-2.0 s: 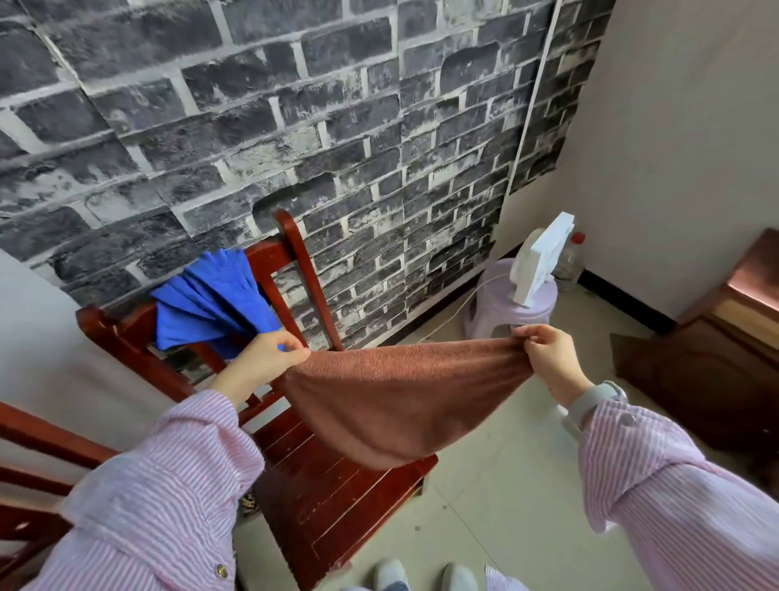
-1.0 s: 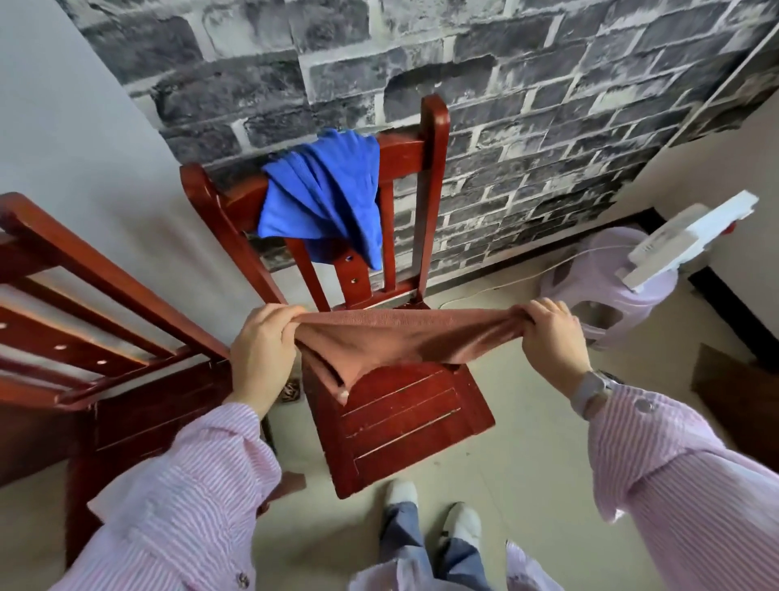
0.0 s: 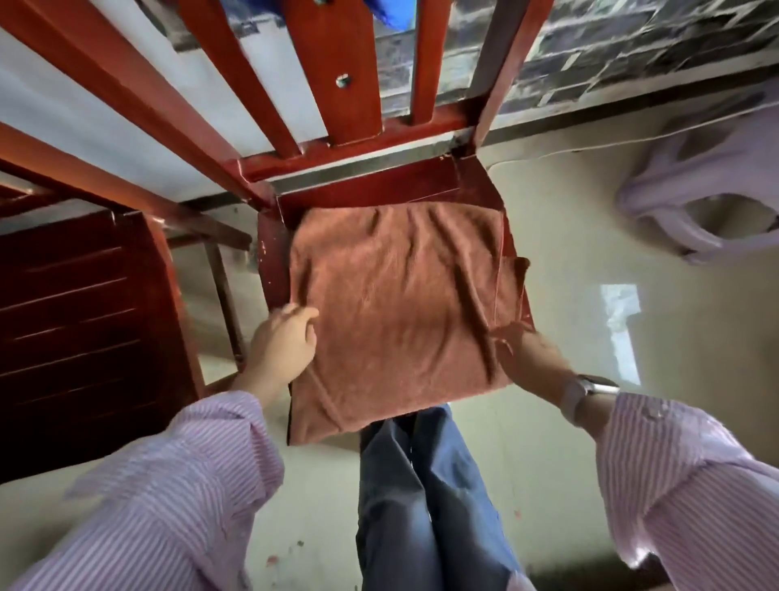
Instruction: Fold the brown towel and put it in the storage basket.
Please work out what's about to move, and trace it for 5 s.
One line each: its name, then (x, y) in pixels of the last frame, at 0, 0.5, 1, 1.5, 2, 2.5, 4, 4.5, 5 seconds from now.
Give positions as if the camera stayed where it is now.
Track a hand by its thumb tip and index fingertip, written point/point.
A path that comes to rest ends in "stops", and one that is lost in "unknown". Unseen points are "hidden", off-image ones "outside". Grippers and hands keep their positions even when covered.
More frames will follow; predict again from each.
brown towel: (399, 314) (399, 316) (411, 334) (404, 333) (407, 343) (392, 341) hidden (365, 126) (400, 365)
left hand: (307, 324)/(314, 310) (319, 224)/(319, 206) (324, 342)/(332, 343) (324, 252)/(329, 249) (303, 269)/(303, 267) (104, 299)/(108, 286) unknown
right hand: (498, 341)/(484, 330) (476, 224)/(483, 200) (498, 357)/(511, 354) (517, 271)/(514, 264) (546, 285)/(543, 287) (720, 285)/(723, 277) unknown

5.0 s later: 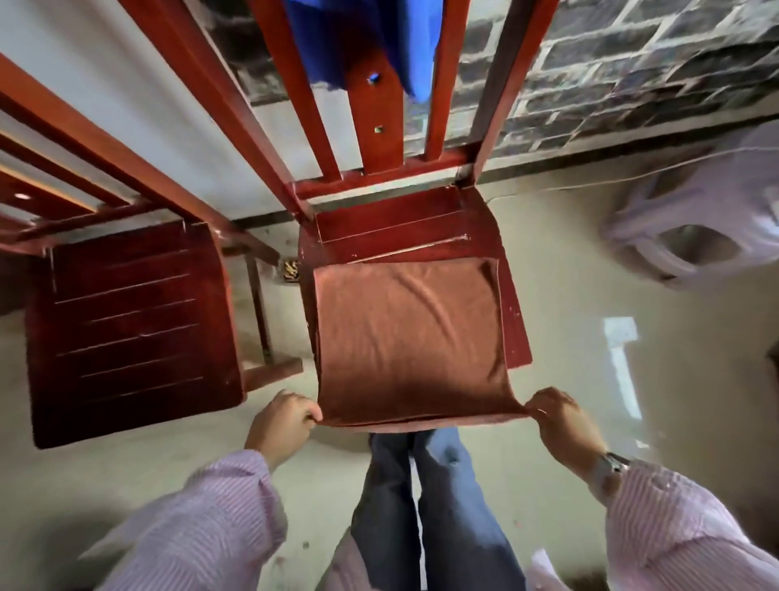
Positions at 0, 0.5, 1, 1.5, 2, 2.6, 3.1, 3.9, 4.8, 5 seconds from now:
brown towel: (411, 345) (412, 300) (398, 188) (387, 110) (412, 298) (414, 287) (414, 284) (415, 278) (416, 256) (409, 207)
left hand: (311, 418)/(321, 417) (294, 280)/(296, 272) (235, 159)/(239, 150) (164, 62)/(157, 41) (307, 383)/(315, 378) (316, 292)/(322, 288) (322, 243)/(327, 241) (323, 241)/(326, 239) (279, 231)/(289, 223) (270, 204)/(278, 196)
right hand: (540, 419)/(525, 414) (547, 272)/(539, 269) (589, 152)/(579, 145) (649, 22)/(646, 4) (538, 338)/(522, 334) (517, 277)/(513, 278) (501, 227)/(496, 226) (505, 226)/(506, 227) (562, 206)/(554, 202) (554, 181)/(548, 177)

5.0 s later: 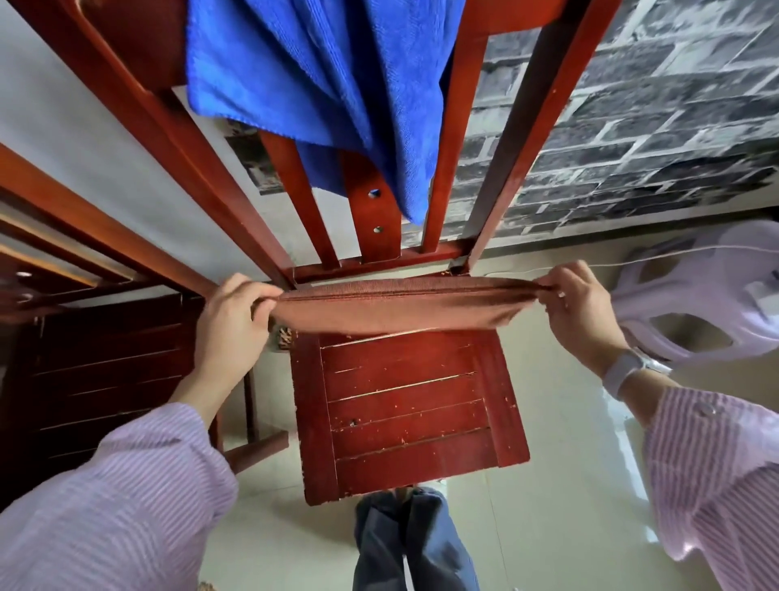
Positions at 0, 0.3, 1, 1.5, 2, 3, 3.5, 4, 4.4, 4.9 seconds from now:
brown towel: (404, 305) (398, 330) (407, 375) (405, 377) (406, 376) (407, 382) (407, 382) (409, 382) (410, 383) (372, 384)
left hand: (267, 300)/(276, 292) (297, 374)/(304, 374) (377, 400)/(376, 375) (373, 424)/(375, 389) (389, 428)/(389, 417) (393, 434)/(392, 427) (396, 374)/(387, 343) (398, 380)/(393, 348) (399, 375)/(397, 343) (359, 369)/(364, 373)
right hand: (545, 288)/(539, 284) (508, 358)/(502, 350) (435, 401)/(427, 373) (457, 433)/(443, 402) (443, 427)/(441, 417) (464, 437)/(451, 416) (477, 349)/(478, 324) (487, 342)/(494, 332) (488, 374)/(496, 378) (417, 379)/(406, 372)

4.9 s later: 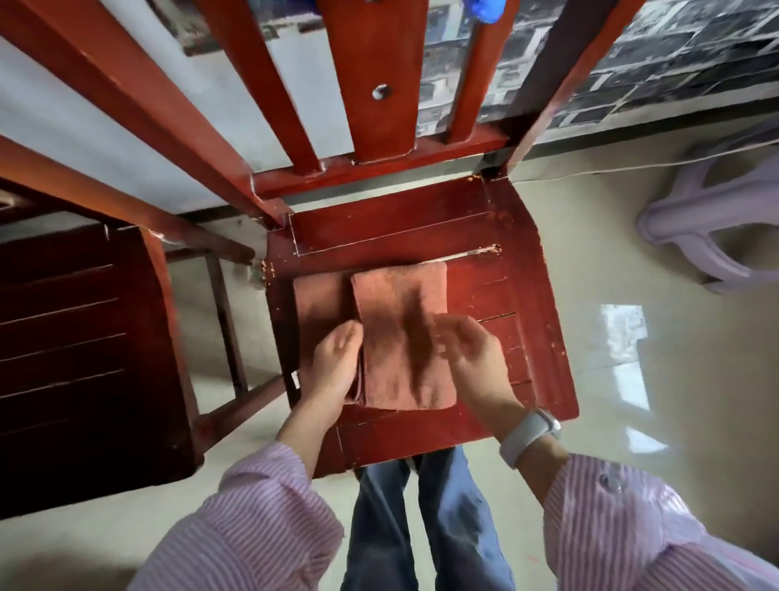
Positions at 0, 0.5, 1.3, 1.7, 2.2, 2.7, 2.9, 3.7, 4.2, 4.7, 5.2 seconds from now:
brown towel: (380, 336) (370, 335) (356, 336) (362, 336) (363, 334) (359, 336) (363, 335) (362, 335) (419, 309) (416, 311) (475, 399)
left hand: (362, 318)/(367, 321) (334, 321)/(331, 313) (292, 313)/(288, 304) (301, 278)/(300, 268) (316, 378)/(307, 376) (300, 365)/(295, 343) (349, 364)/(342, 325) (339, 288)/(340, 253) (347, 287)/(339, 274) (364, 278)/(368, 277) (408, 361)/(403, 305)
right hand: (442, 329)/(426, 321) (409, 351)/(394, 311) (380, 367)/(369, 328) (426, 381)/(407, 326) (382, 383)/(371, 344) (368, 339)/(362, 307) (362, 318)/(358, 282) (402, 381)/(420, 391) (483, 306)/(492, 308) (462, 323)/(467, 336) (559, 401)/(556, 393)

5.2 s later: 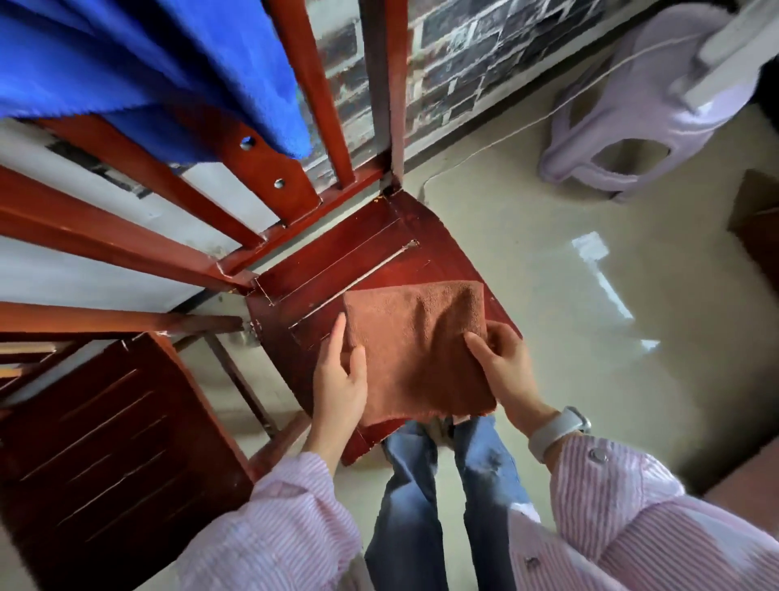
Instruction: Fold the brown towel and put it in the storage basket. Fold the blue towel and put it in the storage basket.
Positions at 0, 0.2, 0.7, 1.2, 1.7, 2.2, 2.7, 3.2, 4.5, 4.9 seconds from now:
brown towel: (417, 350) (488, 353) outside outside outside outside outside outside hidden hidden
left hand: (361, 342)/(346, 308) (428, 328)/(412, 293) outside outside outside outside outside outside outside unknown
right hand: (469, 329)/(471, 326) (561, 329)/(549, 329) outside outside outside outside outside outside outside outside

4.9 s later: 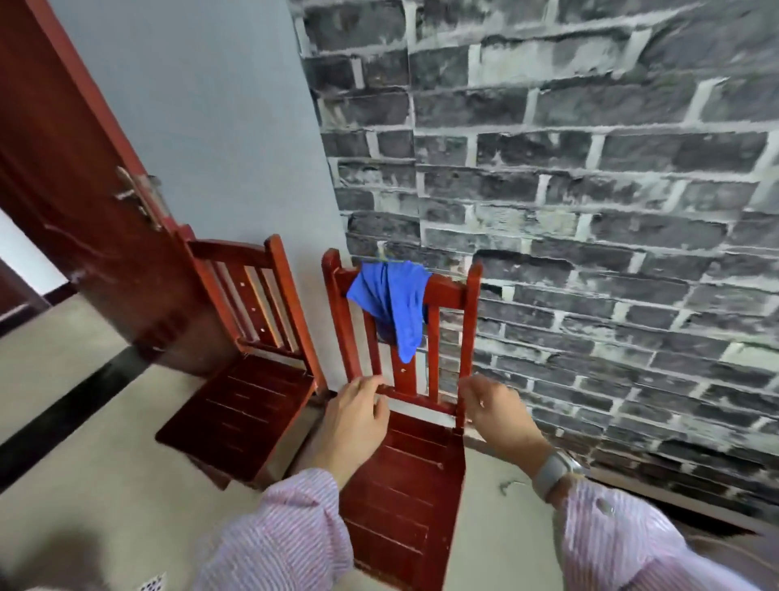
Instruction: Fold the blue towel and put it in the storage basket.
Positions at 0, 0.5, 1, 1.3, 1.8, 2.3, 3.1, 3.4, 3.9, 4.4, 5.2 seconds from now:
blue towel: (393, 300) (385, 295) (393, 289) (416, 295) (453, 307) (443, 326) (423, 351) (420, 350) (399, 364) (378, 381) (369, 407)
left hand: (383, 391)/(384, 372) (325, 321)/(331, 311) (364, 284)/(368, 240) (417, 255)/(423, 253) (513, 204)/(505, 205) (460, 242)/(468, 226) (469, 289)/(462, 302) (437, 284)/(439, 288) (361, 268)/(365, 271) (354, 317)/(356, 322) (341, 341)/(345, 341)
right hand: (462, 386)/(455, 385) (382, 284)/(398, 260) (405, 283)/(409, 272) (456, 277)/(451, 264) (478, 277)/(497, 275) (508, 265)/(503, 277) (471, 431)/(465, 414) (429, 370)/(432, 375) (489, 413)/(494, 415) (517, 389)/(506, 379) (465, 435)/(458, 430)

